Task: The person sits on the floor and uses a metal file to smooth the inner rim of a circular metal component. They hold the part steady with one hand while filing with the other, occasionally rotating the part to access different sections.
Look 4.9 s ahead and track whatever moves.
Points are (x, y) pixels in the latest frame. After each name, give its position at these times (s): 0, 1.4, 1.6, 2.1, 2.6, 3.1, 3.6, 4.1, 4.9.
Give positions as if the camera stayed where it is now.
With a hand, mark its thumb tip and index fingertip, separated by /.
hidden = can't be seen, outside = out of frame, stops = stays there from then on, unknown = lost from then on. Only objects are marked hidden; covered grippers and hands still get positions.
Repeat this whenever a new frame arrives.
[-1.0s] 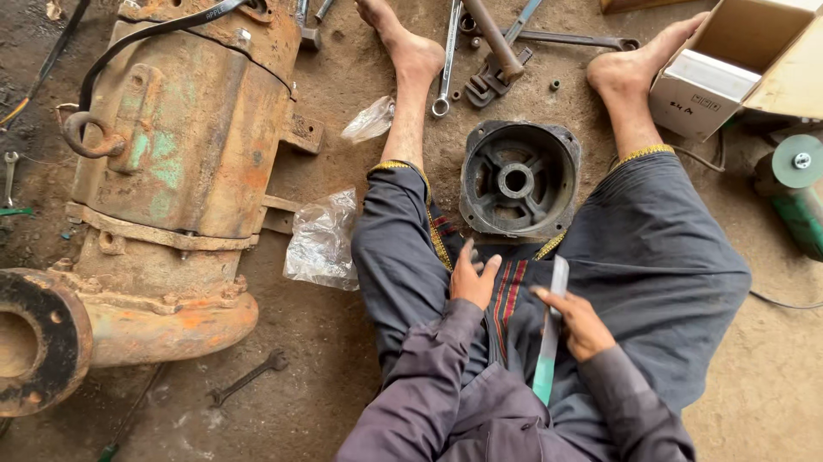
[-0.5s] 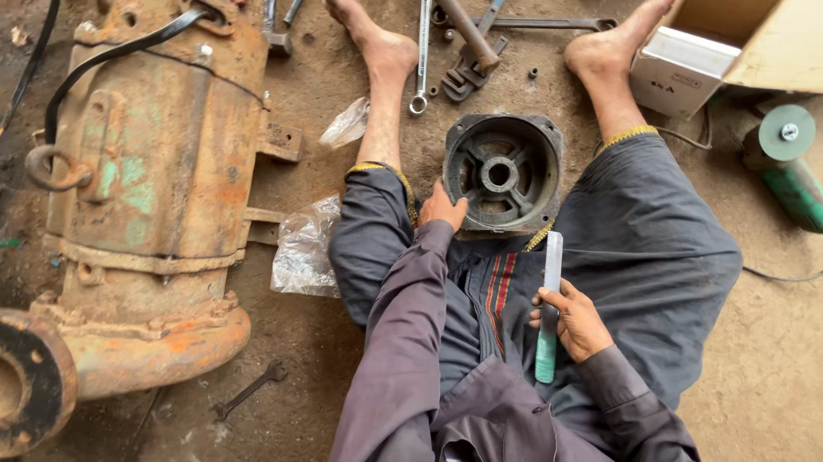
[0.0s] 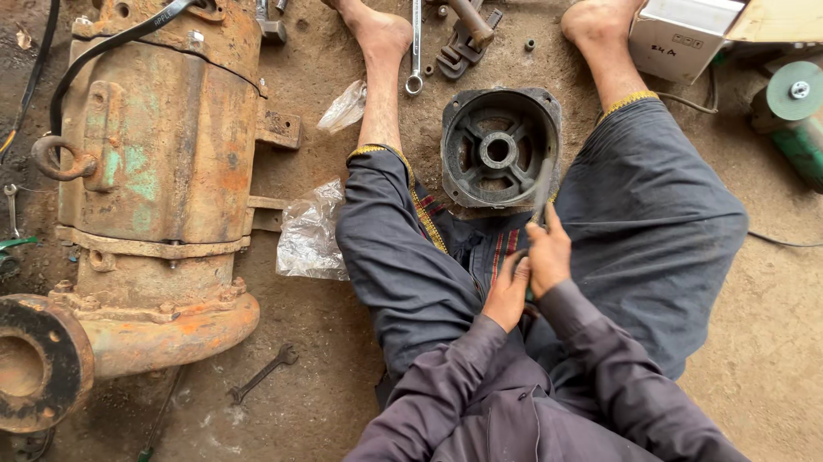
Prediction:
flat metal file with green handle: (538, 228) (415, 230) (428, 227) (434, 230) (445, 212) (525, 265) (528, 262) (532, 259) (537, 254)
dark round metal housing with central hub: (500, 150) (500, 150) (500, 150) (500, 150) (510, 180) (508, 191) stops
left hand: (526, 262)/(524, 252) (411, 273)/(427, 262) (421, 273)/(437, 265) (427, 276)/(442, 269) (440, 260)/(454, 254) (513, 300)/(521, 306) (516, 293)/(521, 302) (526, 287)/(529, 294) (515, 268)/(516, 271)
right hand: (531, 227)/(546, 199) (502, 256)/(502, 230) (492, 262)/(495, 236) (494, 264)/(489, 247) (503, 242)/(499, 229) (531, 268)/(553, 221) (520, 247)/(543, 222) (544, 244)/(549, 216) (548, 240)/(550, 212)

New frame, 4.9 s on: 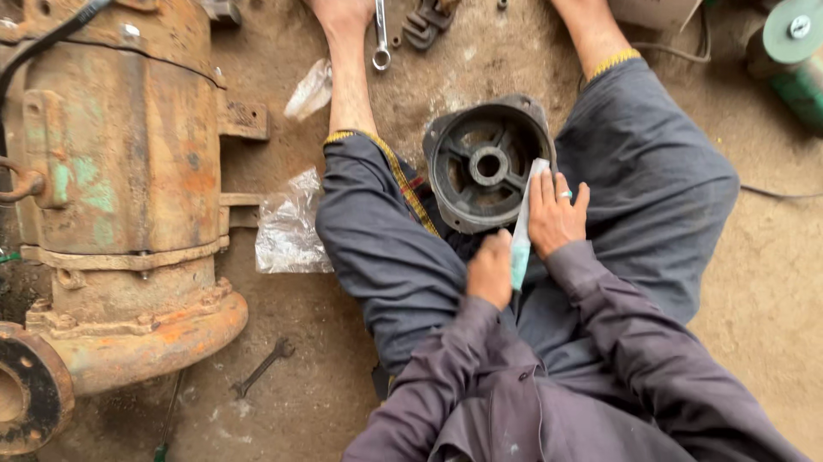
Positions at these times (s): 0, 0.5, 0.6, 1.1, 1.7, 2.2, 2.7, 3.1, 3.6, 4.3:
flat metal file with green handle: (526, 226) (540, 249) (538, 246) (549, 243) (552, 235) (569, 203) (596, 152) (563, 244) (553, 189) (540, 239)
left hand: (503, 243)/(505, 245) (469, 205)/(429, 184) (467, 204)/(429, 182) (471, 200)/(432, 179) (543, 260)/(537, 249) unknown
right hand: (536, 210)/(536, 181) (548, 222)/(541, 192) (550, 226)/(545, 195) (559, 214)/(550, 182) (563, 214)/(552, 189) (556, 43)/(561, 32) (567, 103)/(577, 71) (545, 223)/(562, 195) (525, 198)/(547, 180) (519, 219)/(538, 182)

